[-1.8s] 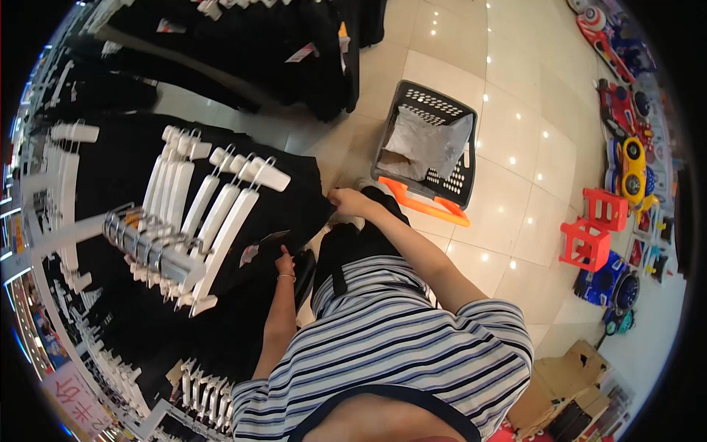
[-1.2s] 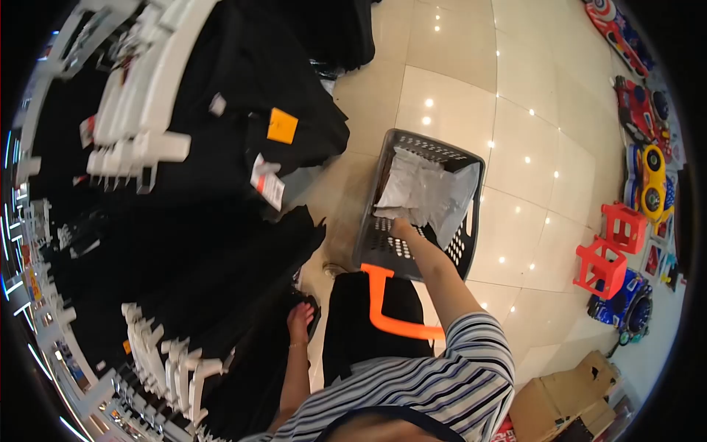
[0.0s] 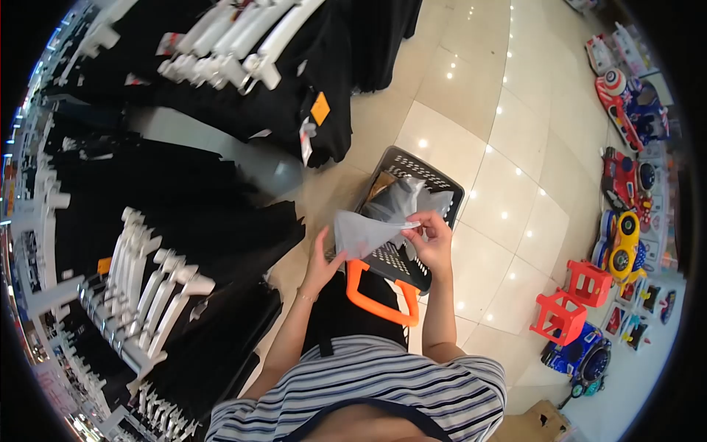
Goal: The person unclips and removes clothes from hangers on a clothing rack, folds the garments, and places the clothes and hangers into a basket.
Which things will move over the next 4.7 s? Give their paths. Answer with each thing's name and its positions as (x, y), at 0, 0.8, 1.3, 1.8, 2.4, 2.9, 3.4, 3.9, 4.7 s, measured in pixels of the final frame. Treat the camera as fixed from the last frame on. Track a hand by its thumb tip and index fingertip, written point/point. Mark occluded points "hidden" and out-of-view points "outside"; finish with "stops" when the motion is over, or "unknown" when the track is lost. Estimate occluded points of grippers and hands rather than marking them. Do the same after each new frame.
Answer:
translucent plastic garment bag: (367, 230) (273, 362) (309, 353) (350, 337) (350, 339) (351, 338) (367, 309) (341, 325) (424, 271)
black trousers: hidden hidden (289, 350) (300, 326) (301, 326) (302, 321) (319, 294) (323, 309) outside
left hand: (341, 250)/(328, 228) (328, 358)/(328, 357) (248, 310)/(245, 311) (320, 353)/(319, 355) (322, 353)/(321, 354) (324, 349)/(324, 348) (343, 364)/(348, 361) (304, 315)/(296, 287) (364, 234)/(362, 231)
right hand: (403, 231)/(408, 222) (348, 350)/(350, 351) (439, 347)/(444, 347) (386, 340)/(380, 339) (345, 345)/(345, 347) (347, 348)/(345, 350) (337, 281)/(331, 264) (344, 327)/(343, 302) (476, 397)/(501, 378)

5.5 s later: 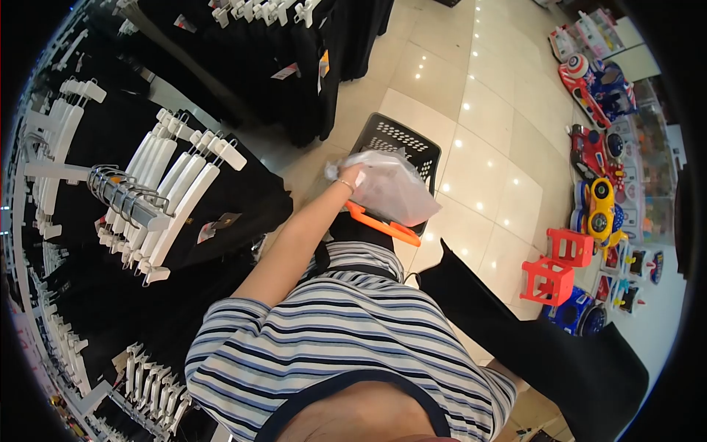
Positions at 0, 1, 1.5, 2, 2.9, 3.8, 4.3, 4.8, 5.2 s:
translucent plastic garment bag: (392, 188) (360, 214) (329, 239) stops
black trousers: (547, 354) (265, 245) (244, 285) (236, 281) (260, 225) (261, 246) (262, 262) (243, 316) (264, 313)
left hand: (363, 165)/(352, 168) (285, 226)/(299, 208) (265, 254)/(275, 237) (244, 253)/(245, 244) (295, 295)/(252, 284) (231, 280)/(225, 269) (231, 312)/(219, 287) (207, 385)/(207, 361) (231, 393)/(253, 382)
right hand: (447, 215)/(451, 192) (258, 230)/(254, 203) (262, 343)/(228, 280) (279, 307)/(273, 297) (288, 186)/(306, 167) (328, 172)/(324, 168) (284, 206)/(273, 204) (289, 245)/(275, 243) (266, 261)/(255, 259)

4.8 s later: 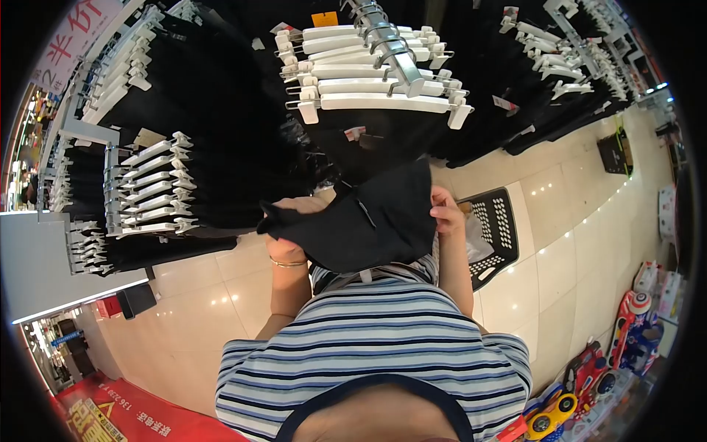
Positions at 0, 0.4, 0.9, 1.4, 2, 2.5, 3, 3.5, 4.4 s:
black trousers: (362, 221) (373, 237) (382, 196) (392, 181) (361, 198) (356, 201) (370, 201) (380, 207) (355, 199)
left hand: (276, 240)/(299, 221) (308, 274)/(348, 284) (303, 202)/(303, 185) (313, 184)/(309, 177) (365, 196)/(357, 185) (358, 203)/(355, 190) (360, 192)/(358, 171) (371, 196)/(373, 181) (340, 188)/(332, 175)
right hand: (435, 212)/(422, 200) (393, 203)/(372, 192) (474, 198)/(473, 179) (495, 184)/(499, 168) (378, 207)/(384, 177) (367, 211)/(377, 192) (400, 203)/(411, 208) (396, 203)/(408, 202) (375, 186)/(380, 176)

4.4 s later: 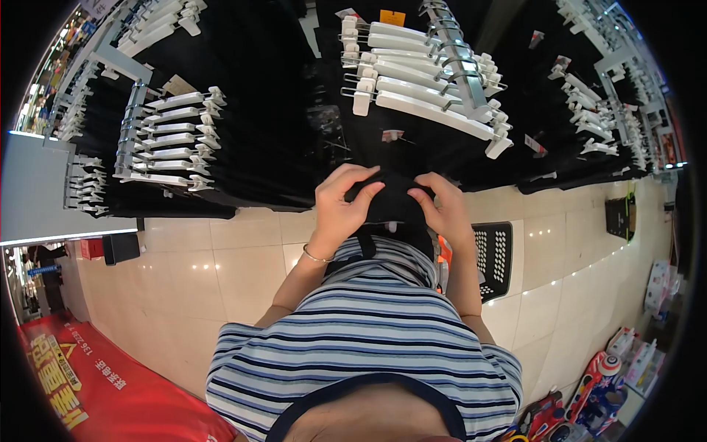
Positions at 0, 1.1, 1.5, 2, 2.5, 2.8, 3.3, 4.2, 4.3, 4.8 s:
black trousers: (390, 201) (359, 186) (351, 184) (358, 184) (365, 182) (355, 179) (377, 183) (433, 186) (436, 184) (458, 198)
white clip hanger: (435, 114) (439, 117) (430, 118) (430, 124) (427, 124) (425, 131) (431, 144) (435, 131) (437, 128) (475, 146)
left hand: (379, 186)/(376, 172) (341, 147)/(338, 138) (335, 148)/(333, 142) (342, 145)/(338, 139) (344, 134)/(343, 129) (342, 133)/(338, 126) (339, 138)/(335, 131) (350, 120)/(347, 113) (354, 116)/(351, 109) (427, 161)/(426, 146)
right hand: (411, 193)/(419, 185) (360, 103)/(365, 80) (353, 114)/(356, 92) (361, 115)/(356, 103) (357, 119)/(357, 104) (366, 149)/(364, 136) (397, 177)/(381, 185) (482, 217)/(488, 209) (483, 223)/(489, 216) (495, 244)/(487, 229)

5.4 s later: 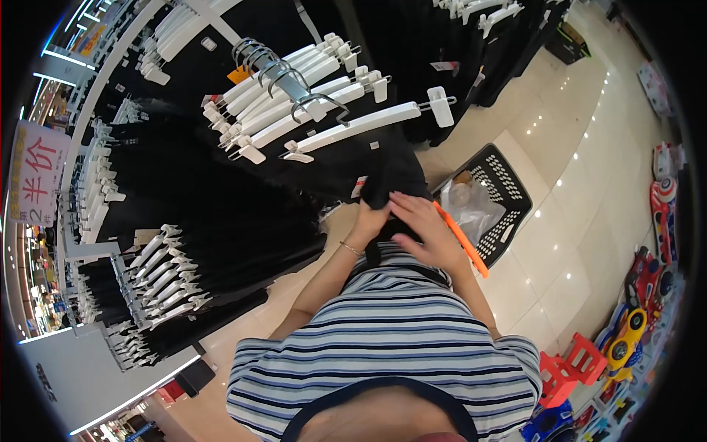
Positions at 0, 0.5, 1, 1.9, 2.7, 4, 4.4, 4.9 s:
black trousers: (384, 171) (383, 174) (391, 172) (382, 176) (383, 169) (435, 189) (443, 188) (445, 189)
left hand: (396, 201)/(389, 177) (387, 199)/(381, 179) (372, 172)/(367, 163) (410, 216)/(400, 186) (419, 190)/(433, 171) (452, 162)/(451, 158) (451, 162)/(452, 152) (448, 179)/(445, 163)
right hand: (401, 232)/(400, 201) (398, 196)/(414, 184) (426, 170)/(435, 164) (400, 212)/(410, 195) (449, 186)/(454, 176) (480, 162)/(484, 149) (470, 166)/(475, 156) (476, 169)/(485, 167)

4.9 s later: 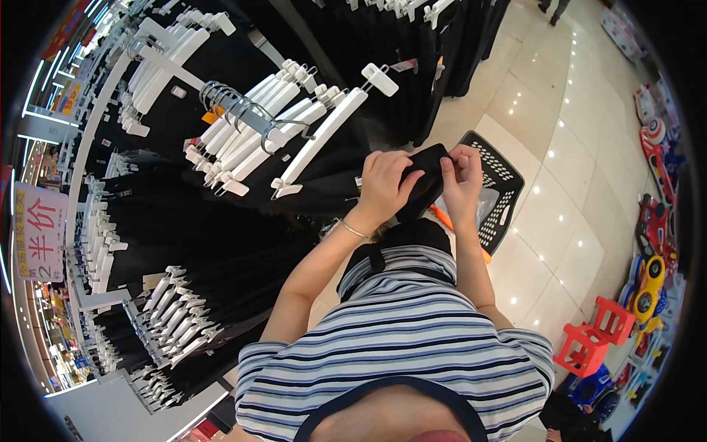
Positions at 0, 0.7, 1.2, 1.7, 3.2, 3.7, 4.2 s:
black trousers: (418, 183) (413, 188) (394, 187) (381, 191) (373, 190) (375, 193) (366, 192)
white clip hanger: (324, 134) (324, 134) (317, 145) (313, 169) (315, 163) (314, 165) (309, 167)
left hand: (418, 173)/(410, 159) (414, 174)/(408, 169) (395, 68)/(390, 65) (398, 110)/(374, 105) (404, 136)/(390, 128) (401, 140)/(384, 127) (400, 147)/(387, 138)
right hand: (444, 157)/(452, 153) (439, 165)/(447, 158) (444, 159)/(445, 154) (423, 141)/(425, 140) (415, 147)/(413, 147) (413, 152)/(411, 152) (409, 163)/(407, 158)

